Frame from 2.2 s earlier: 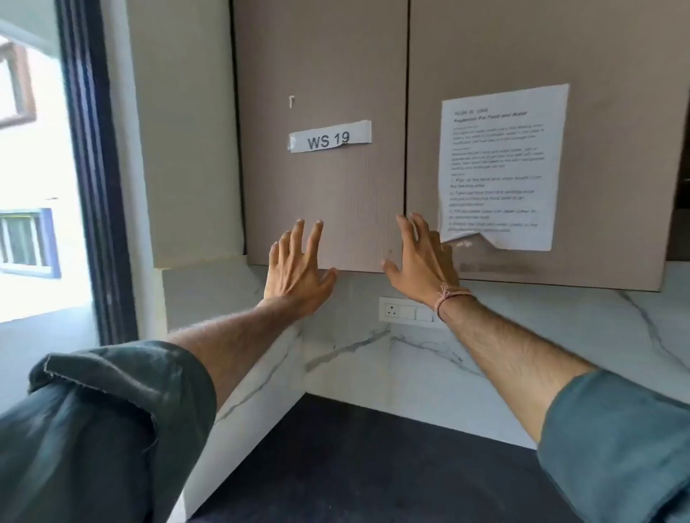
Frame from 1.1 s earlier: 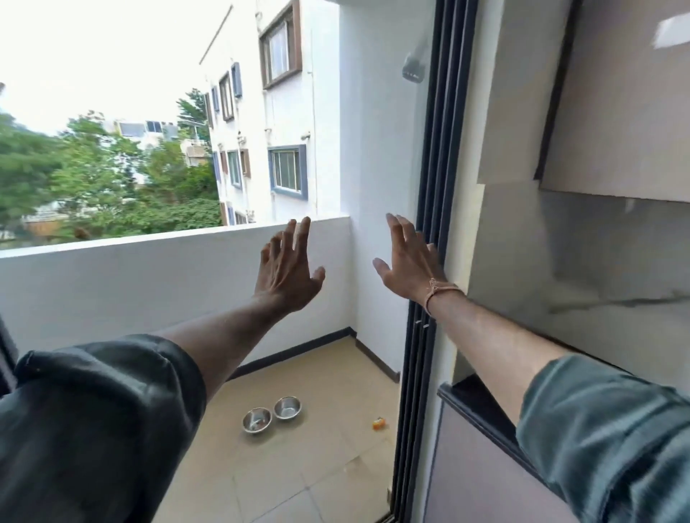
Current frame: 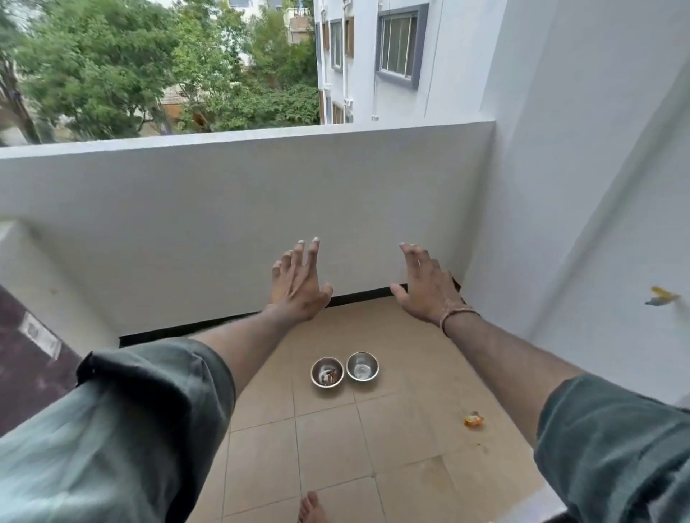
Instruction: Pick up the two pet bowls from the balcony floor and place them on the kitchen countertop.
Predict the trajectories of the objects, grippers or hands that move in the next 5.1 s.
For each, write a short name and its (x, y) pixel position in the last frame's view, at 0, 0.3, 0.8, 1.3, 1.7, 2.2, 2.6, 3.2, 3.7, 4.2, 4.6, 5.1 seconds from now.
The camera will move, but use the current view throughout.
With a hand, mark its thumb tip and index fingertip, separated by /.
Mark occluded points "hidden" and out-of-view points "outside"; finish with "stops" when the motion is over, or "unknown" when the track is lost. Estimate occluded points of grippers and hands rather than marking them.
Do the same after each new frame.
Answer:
steel pet bowl with kibble: (327, 372) (327, 372) (327, 372) (327, 372) (327, 372) (326, 378) (326, 385) (343, 318) (360, 247) (382, 191) (409, 160) (454, 157)
larger steel pet water bowl: (362, 367) (362, 367) (362, 367) (362, 367) (362, 367) (362, 370) (363, 366) (374, 319) (397, 259) (425, 202) (451, 171) (491, 178)
left hand: (329, 283)/(313, 239) (319, 255)/(310, 222) (322, 258)/(316, 237) (327, 303)/(323, 289) (324, 346)/(323, 332) (311, 369)/(311, 368) (331, 418)/(326, 406) unknown
right hand: (395, 286)/(405, 247) (368, 258)/(379, 231) (362, 262)/(368, 244) (366, 302)/(370, 292) (363, 341)/(366, 333) (372, 365)/(375, 361) (376, 363)/(378, 361) (388, 318)/(390, 318) (414, 260)/(416, 260) (448, 205)/(445, 206) (481, 176)/(477, 176) (528, 183)/(528, 183)

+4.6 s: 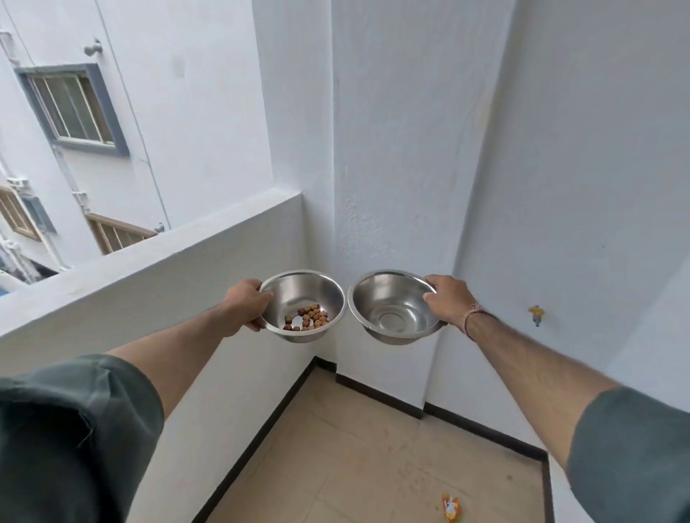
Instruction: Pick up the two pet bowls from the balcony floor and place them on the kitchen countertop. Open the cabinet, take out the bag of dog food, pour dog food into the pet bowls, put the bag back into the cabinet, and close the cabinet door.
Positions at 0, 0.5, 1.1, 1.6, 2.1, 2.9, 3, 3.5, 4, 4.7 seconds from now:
steel pet bowl with kibble: (302, 306) (426, 306) outside outside hidden outside outside outside outside outside
larger steel pet water bowl: (394, 307) (566, 345) outside hidden hidden hidden hidden outside outside outside
left hand: (265, 296)/(270, 301) (376, 279)/(376, 287) (659, 378)/(641, 383) outside outside outside outside outside outside outside
right hand: (434, 298)/(420, 297) (627, 336)/(599, 326) unknown

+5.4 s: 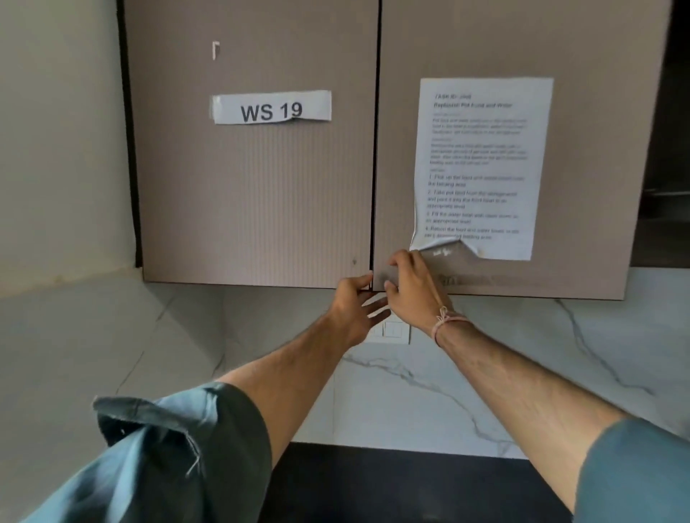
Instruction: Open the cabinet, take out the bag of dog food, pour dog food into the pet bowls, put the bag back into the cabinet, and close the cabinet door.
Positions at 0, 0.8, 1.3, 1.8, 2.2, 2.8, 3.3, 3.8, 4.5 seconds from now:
cabinet door with instruction sheet: (512, 135) (545, 81) (617, 59) outside outside (668, 139) stops
cabinet door labeled WS 19: (253, 124) (253, 124) (253, 124) (253, 124) (253, 124) (253, 124) (258, 117) (249, 102) (140, 68)
left hand: (373, 280)/(384, 283) (388, 299)/(404, 309) (555, 314)/(593, 316) outside outside (382, 304)/(383, 314) (295, 276)/(306, 281) (263, 286)/(280, 295) (102, 336)/(144, 328)
right hand: (389, 284)/(392, 268) (383, 279)/(433, 213) (549, 305)/(662, 166) outside unknown

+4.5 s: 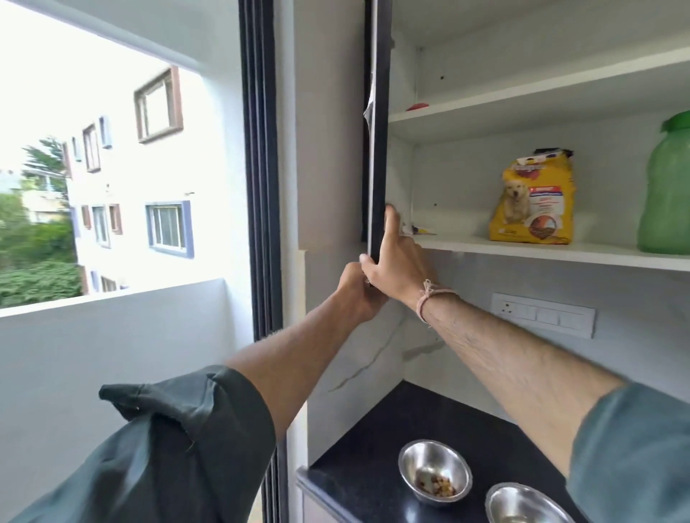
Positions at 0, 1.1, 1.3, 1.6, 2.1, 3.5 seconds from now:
cabinet door labeled WS 19: (378, 119) (315, 145) (322, 162) stops
yellow dog food bag: (534, 199) (534, 199) (534, 199) (534, 199) (532, 200) (500, 198)
left hand: (369, 264)/(385, 264) (289, 285)/(308, 286) (355, 283)/(361, 290) (440, 249)/(439, 253) (516, 229)/(490, 217) (477, 236)/(467, 220)
right hand: (367, 253)/(392, 206) (267, 261)/(274, 220) (328, 253)/(338, 222) (466, 235)/(485, 214) (539, 230)/(579, 207) (502, 240)/(510, 227)

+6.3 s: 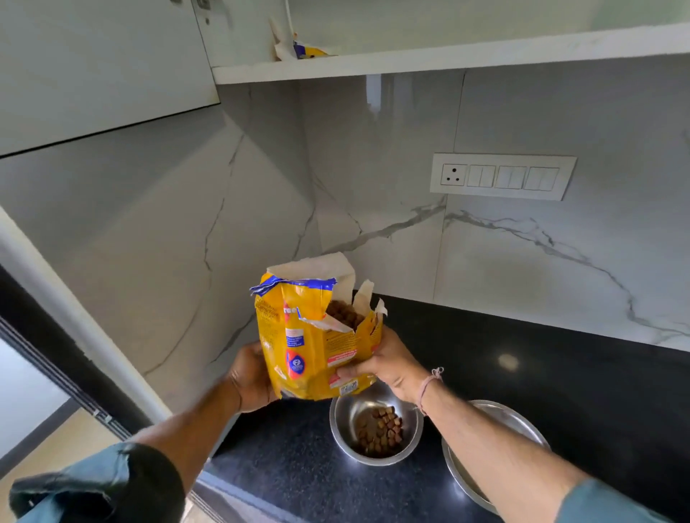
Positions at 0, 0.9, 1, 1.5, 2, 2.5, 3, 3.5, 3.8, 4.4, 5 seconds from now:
yellow dog food bag: (316, 332) (287, 366) (288, 370) (289, 375) (299, 377) (312, 375) (315, 373) (314, 373) (313, 374) (313, 367) (310, 355)
left hand: (279, 333)/(305, 347) (235, 375)/(263, 360) (235, 375)/(262, 362) (226, 378)/(251, 366) (240, 366)/(253, 366) (256, 359)/(265, 365) (260, 354)/(269, 360) (258, 356)/(266, 362) (256, 358)/(270, 361) (259, 352)/(277, 352) (258, 327)/(282, 330)
right hand: (338, 377)/(344, 333) (263, 418)/(309, 382) (256, 424)/(309, 386) (253, 426)/(294, 399) (273, 420)/(299, 397) (281, 413)/(310, 389) (286, 409)/(312, 387) (286, 410)/(313, 388) (287, 414)/(311, 390) (290, 409)/(310, 384) (281, 391)/(307, 369)

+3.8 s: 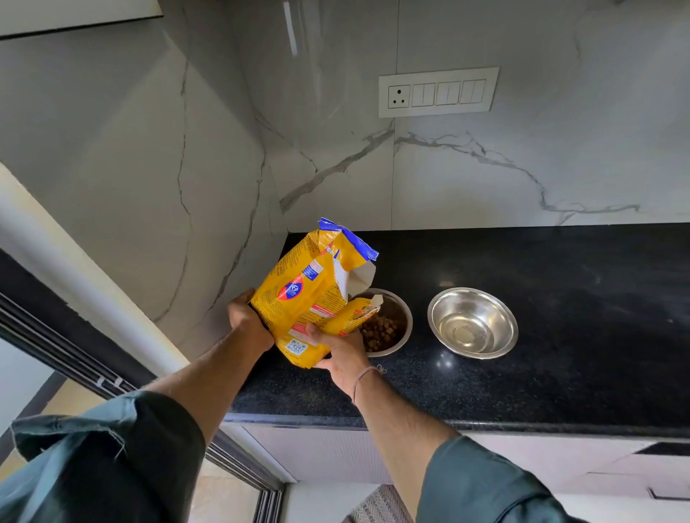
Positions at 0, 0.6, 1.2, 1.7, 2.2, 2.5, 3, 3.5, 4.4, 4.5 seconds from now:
yellow dog food bag: (314, 294) (312, 289) (305, 282) (306, 279) (307, 278) (308, 279) (310, 280) stops
left hand: (254, 295)/(270, 294) (254, 291)/(273, 287) (246, 270)/(268, 270) (250, 266)/(271, 266) (251, 265)/(273, 266) (251, 268)/(273, 269) (250, 269)/(271, 270) (255, 271)/(275, 272) (256, 269)/(280, 271) (257, 269)/(280, 273)
right hand: (302, 329)/(315, 310) (306, 322)/(314, 304) (293, 310)/(306, 293) (293, 306)/(308, 289) (294, 304)/(308, 288) (296, 306)/(308, 294) (298, 306)/(310, 292) (299, 309)/(311, 295) stops

